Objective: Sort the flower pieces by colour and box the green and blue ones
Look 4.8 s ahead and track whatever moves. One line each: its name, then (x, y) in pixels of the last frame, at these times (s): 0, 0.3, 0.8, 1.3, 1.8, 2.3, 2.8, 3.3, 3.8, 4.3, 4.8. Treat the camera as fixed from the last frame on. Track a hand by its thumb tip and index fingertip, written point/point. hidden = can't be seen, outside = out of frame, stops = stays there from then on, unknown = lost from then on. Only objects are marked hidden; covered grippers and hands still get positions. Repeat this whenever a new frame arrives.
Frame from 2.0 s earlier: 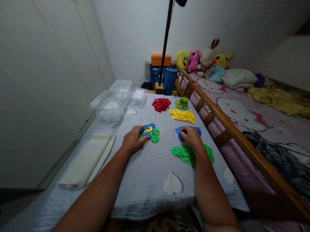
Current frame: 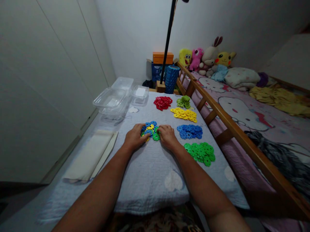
green flower piece: (156, 129) (157, 130) (156, 130) (159, 129) (171, 130) (197, 144) (195, 145) hidden hidden hidden hidden
green flower piece: (156, 137) (156, 137) (156, 137) (156, 137) (156, 137) (156, 137) (156, 137) (156, 137) (155, 139) (156, 140) (204, 144)
right hand: (159, 133)/(155, 131) (159, 133)/(155, 129) (158, 134)/(154, 130) (162, 129)/(159, 130) (175, 128)/(172, 129) (198, 139)/(194, 141) (196, 141)/(192, 142) (160, 143)/(156, 139) (156, 142)/(153, 140) (156, 143)/(155, 139) (202, 145)/(200, 141)

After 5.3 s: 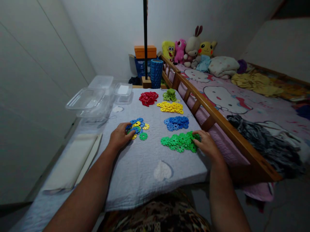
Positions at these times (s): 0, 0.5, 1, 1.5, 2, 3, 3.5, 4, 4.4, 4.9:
green flower piece: (143, 136) (143, 136) (144, 137) (164, 132) (182, 137) hidden hidden hidden hidden hidden
yellow flower piece: (146, 126) (146, 126) (146, 126) (146, 126) (146, 126) (145, 127) (147, 129) (170, 107) (170, 104) hidden
left hand: (134, 131)/(131, 125) (133, 130)/(131, 124) (134, 131)/(132, 124) (135, 131)/(133, 125) (134, 130)/(133, 125) (134, 140)/(132, 124) (133, 139)/(133, 125) (138, 135)/(136, 125) (139, 138)/(138, 126) (136, 138)/(137, 127)
right hand: (194, 139)/(191, 135) (149, 139)/(146, 134) (144, 139)/(142, 134) (165, 130)/(162, 131) (184, 136)/(181, 138) (147, 131)/(143, 126) (147, 131)/(145, 125) (170, 111)/(168, 107) (170, 106)/(169, 101) (168, 105)/(166, 102)

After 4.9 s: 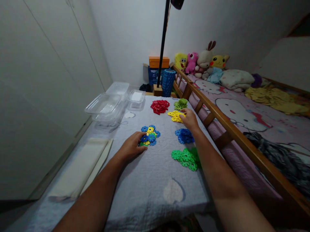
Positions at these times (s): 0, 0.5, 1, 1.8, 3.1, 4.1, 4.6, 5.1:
blue flower piece: (152, 137) (152, 138) (152, 138) (183, 131) hidden hidden hidden hidden
green flower piece: hidden hidden hidden (152, 139) (151, 139) (199, 148) (203, 151) hidden
right hand: (180, 116)/(178, 112) (154, 139)/(151, 135) (154, 141)/(151, 135) (181, 134)/(181, 127) (151, 141)/(147, 136) (200, 145)/(198, 146) (204, 149)/(202, 151) (204, 146)/(200, 146)

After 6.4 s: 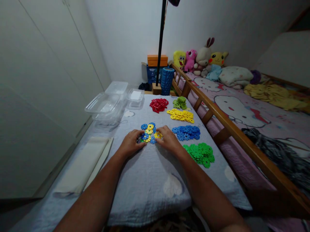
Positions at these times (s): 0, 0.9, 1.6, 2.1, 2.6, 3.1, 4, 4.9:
yellow flower piece: (158, 135) (186, 113) hidden hidden hidden hidden hidden hidden
blue flower piece: (153, 141) (153, 141) (153, 141) (154, 140) (158, 138) (182, 128) hidden hidden
right hand: (157, 139)/(154, 132) (186, 114)/(185, 111) (175, 117)/(173, 115) (152, 142)/(151, 136) (161, 137)/(158, 137) (183, 127)/(181, 126) (148, 139)/(144, 136) (153, 137)/(150, 136)

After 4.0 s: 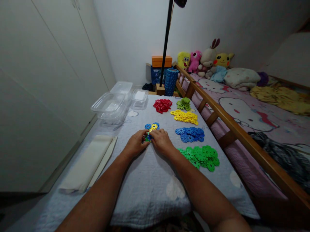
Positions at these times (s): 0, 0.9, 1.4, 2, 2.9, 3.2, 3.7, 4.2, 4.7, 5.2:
blue flower piece: (150, 137) (153, 138) (173, 130) (185, 131) hidden hidden hidden hidden hidden hidden
blue flower piece: (160, 132) (160, 132) (160, 132) (160, 132) (160, 132) (159, 133) (167, 133) (193, 129) (188, 129) hidden
right hand: (151, 139)/(148, 136) (156, 137)/(153, 136) (174, 130)/(174, 131) (188, 130)/(186, 129) (165, 134)/(162, 132) (161, 134)/(157, 132) (170, 131)/(167, 131) (193, 127)/(190, 126) (188, 126)/(186, 125) (159, 128)/(157, 127)

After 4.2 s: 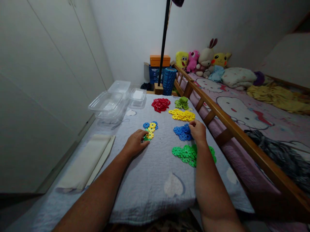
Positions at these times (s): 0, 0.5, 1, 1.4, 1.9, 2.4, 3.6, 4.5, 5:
yellow flower piece: (153, 125) (153, 125) (153, 125) (152, 124) (170, 114) (191, 116) hidden hidden hidden
blue flower piece: (155, 125) (155, 125) (155, 125) (155, 125) (155, 125) (155, 125) (154, 124) (185, 130) (187, 131)
right hand: (190, 125)/(188, 125) (186, 125)/(184, 124) (157, 127)/(155, 126) (152, 126)/(152, 123) (172, 115)/(171, 114) (188, 110)/(189, 110) (154, 125)/(153, 121) (186, 130)/(185, 129) (188, 132)/(187, 132)

